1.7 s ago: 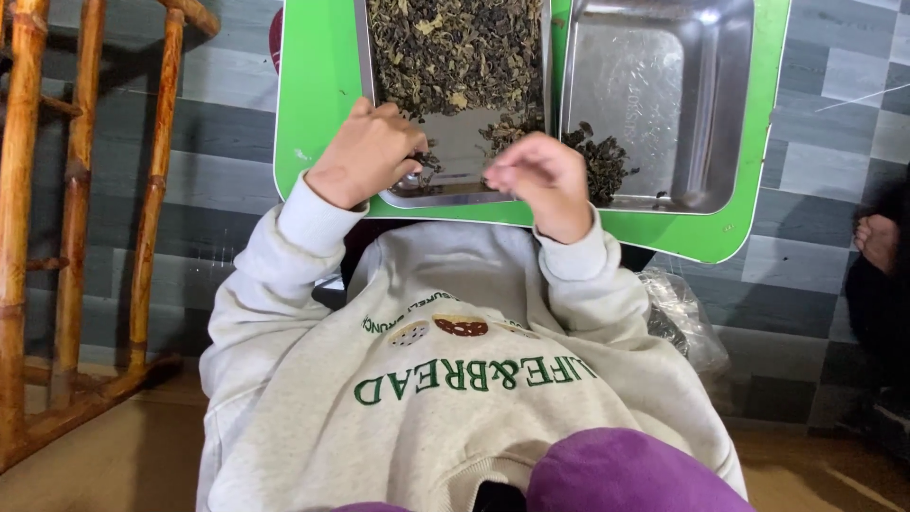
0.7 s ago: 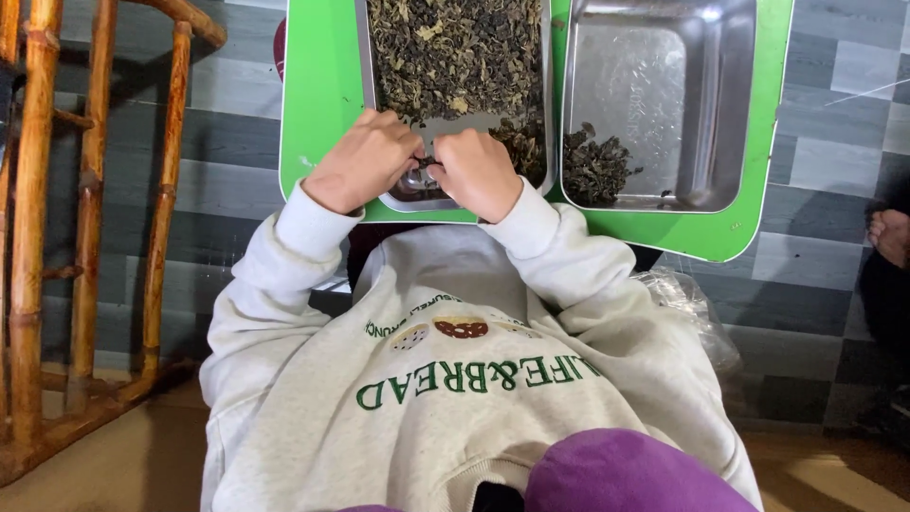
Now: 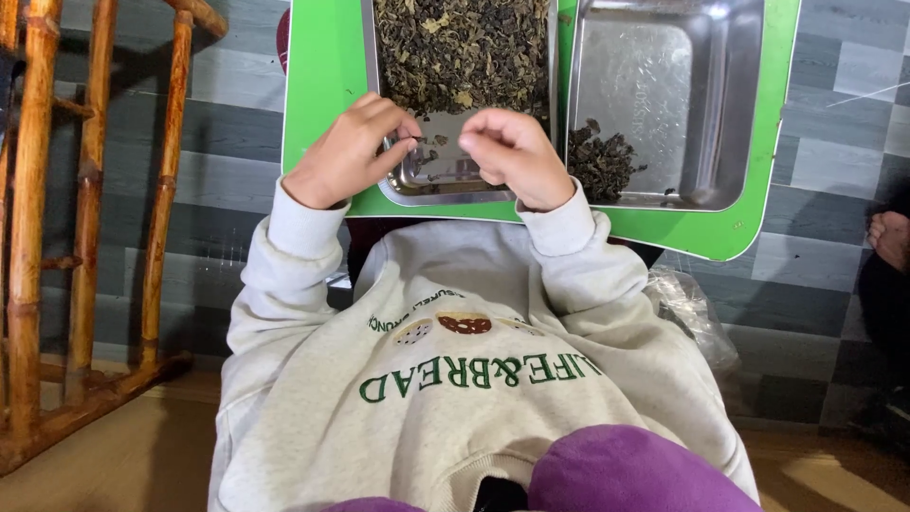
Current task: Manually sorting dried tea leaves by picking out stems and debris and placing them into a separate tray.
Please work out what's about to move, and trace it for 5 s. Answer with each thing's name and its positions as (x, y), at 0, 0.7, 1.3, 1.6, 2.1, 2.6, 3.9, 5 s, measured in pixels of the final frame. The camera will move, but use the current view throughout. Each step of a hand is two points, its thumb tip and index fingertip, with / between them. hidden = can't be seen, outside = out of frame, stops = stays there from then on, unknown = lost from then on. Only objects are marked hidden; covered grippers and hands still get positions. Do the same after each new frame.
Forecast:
small clump of dark tea bits: (456, 165) (489, 175) (724, 166) (698, 161) hidden hidden hidden hidden
left hand: (414, 144)/(415, 135) (486, 175)/(495, 164) (421, 159)/(428, 152) (424, 163)/(429, 153) (429, 168)/(427, 167) (558, 152)/(548, 154) (372, 131)/(376, 127) (383, 120)/(384, 118)
right hand: (465, 137)/(464, 149) (492, 123)/(484, 131) (765, 155)/(754, 137) (718, 141)/(698, 127) (711, 139)/(671, 122) (738, 167)/(715, 160) (399, 238)/(402, 175) (447, 213)/(472, 182)

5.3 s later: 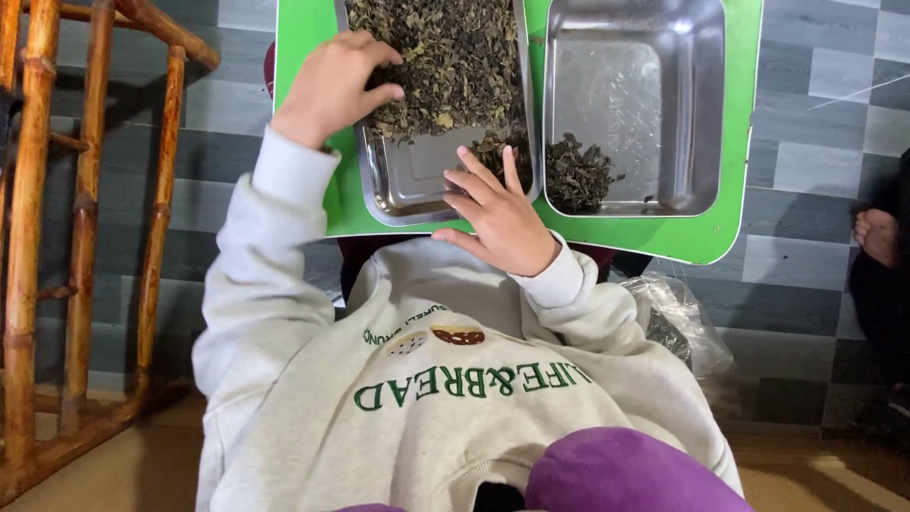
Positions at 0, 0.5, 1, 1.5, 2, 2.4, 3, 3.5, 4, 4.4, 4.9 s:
pinch of dried tea leaves: hidden hidden hidden hidden hidden hidden hidden hidden (414, 158) (424, 181) (432, 183)
left hand: (403, 96)/(395, 62) (401, 83)/(400, 64) (395, 63)/(403, 43) (427, 115)/(435, 97) (435, 85)/(436, 77) (410, 63)/(404, 39) (408, 58)/(406, 34) (405, 60)/(402, 37) (397, 137)/(392, 112) (404, 184)/(408, 153) (393, 182)/(401, 151)
right hand: (435, 237)/(448, 201) (439, 236)/(446, 207) (449, 224)/(454, 201) (458, 217)/(460, 199) (465, 212)/(466, 194) (502, 128)/(512, 116) (464, 38)/(469, 7) (470, 13)/(483, 4) (424, 157)/(416, 144) (413, 170)/(408, 169) (441, 201)/(428, 175)

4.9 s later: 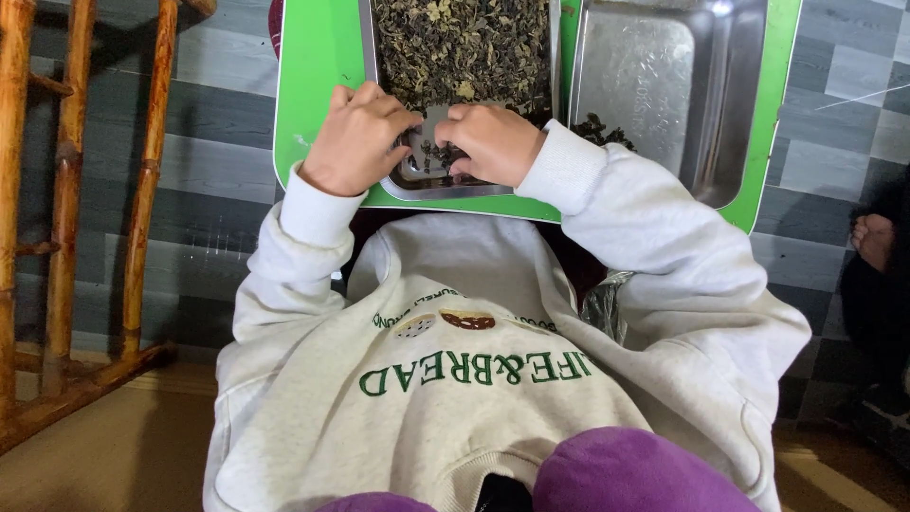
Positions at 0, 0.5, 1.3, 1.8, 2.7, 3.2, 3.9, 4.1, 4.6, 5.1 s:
pinch of dried tea leaves: (446, 155) (448, 155) (460, 153) (609, 156) hidden hidden hidden hidden hidden hidden
small dark tea leaf fragments: hidden hidden hidden hidden hidden (434, 163) (509, 133) (536, 123) (515, 160) (476, 185)
left hand: (405, 150)/(415, 118) (407, 143)/(404, 133) (417, 151)/(412, 140) (442, 147)/(443, 132) (429, 140)/(432, 126) (409, 172)/(410, 161) (417, 161)/(410, 156) (420, 176)/(417, 155) (425, 169)/(424, 161) (456, 171)/(469, 171)
right hand: (454, 174)/(442, 145) (455, 171)/(443, 152) (453, 158)/(454, 156) (602, 165)/(606, 151) (485, 183)/(485, 168) (450, 169)/(453, 172) (473, 136)/(476, 125) (545, 126)/(537, 120) (544, 129)/(514, 122) (494, 148)/(457, 140)

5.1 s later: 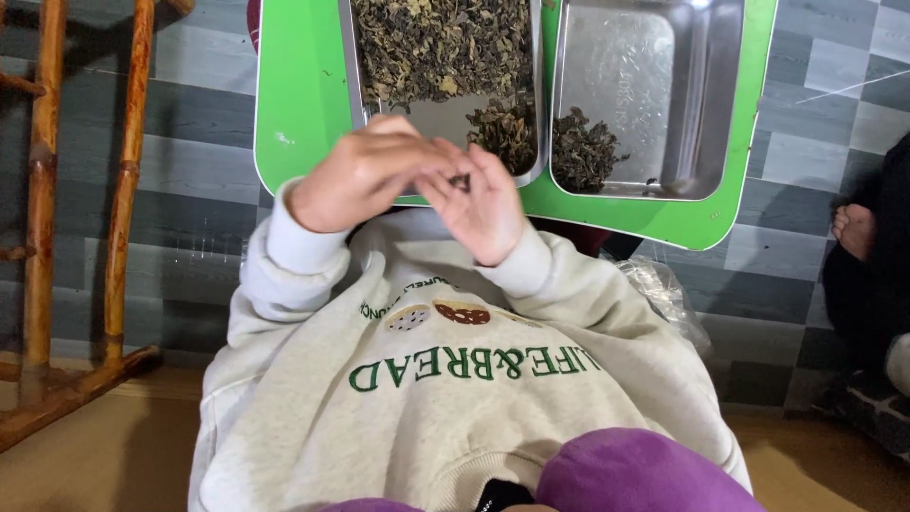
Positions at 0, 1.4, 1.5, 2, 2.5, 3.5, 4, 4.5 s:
left hand: (439, 168)/(452, 168) (407, 145)/(407, 130) (411, 146)/(410, 133) (412, 151)/(405, 141) (456, 200)/(454, 181) (374, 120)/(384, 93) (386, 122)/(377, 112) (449, 171)/(439, 147)
right hand: (478, 145)/(440, 137) (610, 498)/(473, 472) (632, 495)/(491, 473) (513, 174)/(489, 167) (466, 180)/(427, 178) (438, 148)/(436, 148) (467, 150)/(477, 154) (546, 144)/(544, 122)

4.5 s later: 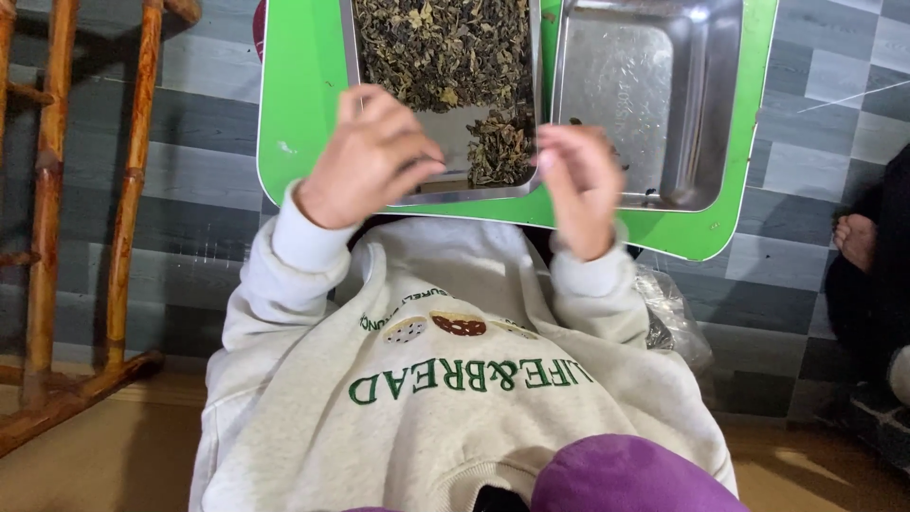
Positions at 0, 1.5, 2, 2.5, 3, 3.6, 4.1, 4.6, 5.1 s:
left hand: (449, 178)/(439, 153) (401, 130)/(403, 124) (372, 125)/(377, 113) (372, 138)/(377, 132) (427, 152)/(423, 158) (477, 160)/(476, 157) (461, 155)/(461, 154) (455, 172)/(457, 165) (485, 167)/(486, 157)
right hand: (546, 152)/(544, 130) (542, 155)/(538, 152) (402, 162)/(397, 149) (416, 180)/(410, 178) (496, 133)/(495, 135) (613, 154)/(614, 150) (503, 154)/(502, 143) (508, 147)/(507, 138) (529, 160)/(524, 152)

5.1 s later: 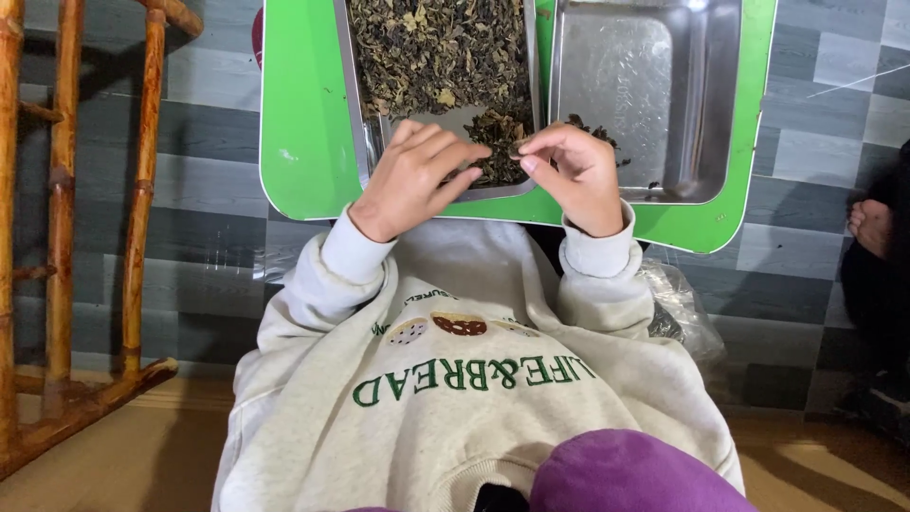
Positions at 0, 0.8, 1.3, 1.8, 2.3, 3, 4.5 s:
thin tea stem: (515, 155) (511, 220) hidden hidden hidden hidden hidden
left hand: (482, 167)/(483, 157) (493, 210)/(506, 208) (467, 169)/(478, 150) (439, 169)/(440, 164) (471, 156)/(462, 158) (438, 164)/(427, 166) (434, 170)/(428, 173)
right hand: (526, 158)/(520, 150) (513, 221)/(517, 214) (598, 167)/(600, 168) (618, 160)/(606, 170) (536, 161)/(532, 160) (496, 160)/(511, 157) (620, 144)/(600, 130)

